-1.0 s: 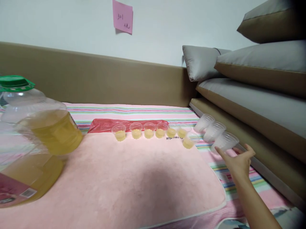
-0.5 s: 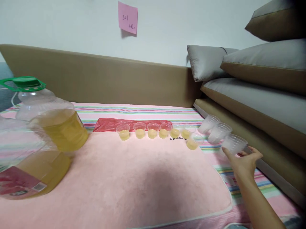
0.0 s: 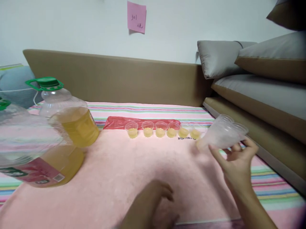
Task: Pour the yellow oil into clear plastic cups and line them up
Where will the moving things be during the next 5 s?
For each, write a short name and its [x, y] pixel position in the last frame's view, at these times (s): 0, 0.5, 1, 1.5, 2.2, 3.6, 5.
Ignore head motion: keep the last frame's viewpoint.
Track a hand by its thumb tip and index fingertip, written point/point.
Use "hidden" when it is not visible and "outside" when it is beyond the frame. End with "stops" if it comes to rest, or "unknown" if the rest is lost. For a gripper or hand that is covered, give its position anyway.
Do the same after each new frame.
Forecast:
stack of clear plastic cups: [223, 138] [161, 161] [157, 163] [157, 165] [156, 170] [157, 176] [156, 173]
right hand: [208, 147]/[238, 139] [159, 171]/[173, 148] [155, 177]/[167, 150] [154, 182]/[165, 150] [169, 175]/[180, 142] [169, 181]/[176, 144] [167, 178]/[175, 145]

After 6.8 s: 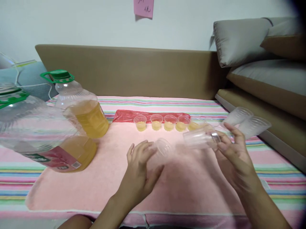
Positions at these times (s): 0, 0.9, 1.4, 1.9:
stack of clear plastic cups: [157, 155] [141, 142] [143, 144] [157, 161]
clear plastic cup: [199, 138] [168, 161] [167, 161] hidden
left hand: [156, 164]/[156, 150] [146, 150]/[119, 136] [145, 153]/[120, 137] [153, 175]/[130, 144]
right hand: [214, 142]/[224, 124] [170, 171]/[179, 140] [168, 173]/[179, 140] [162, 188]/[176, 140]

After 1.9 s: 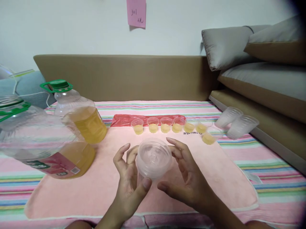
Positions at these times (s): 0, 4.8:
stack of clear plastic cups: [153, 162] [270, 149]
right hand: [157, 186]/[169, 141] [219, 140]/[226, 134]

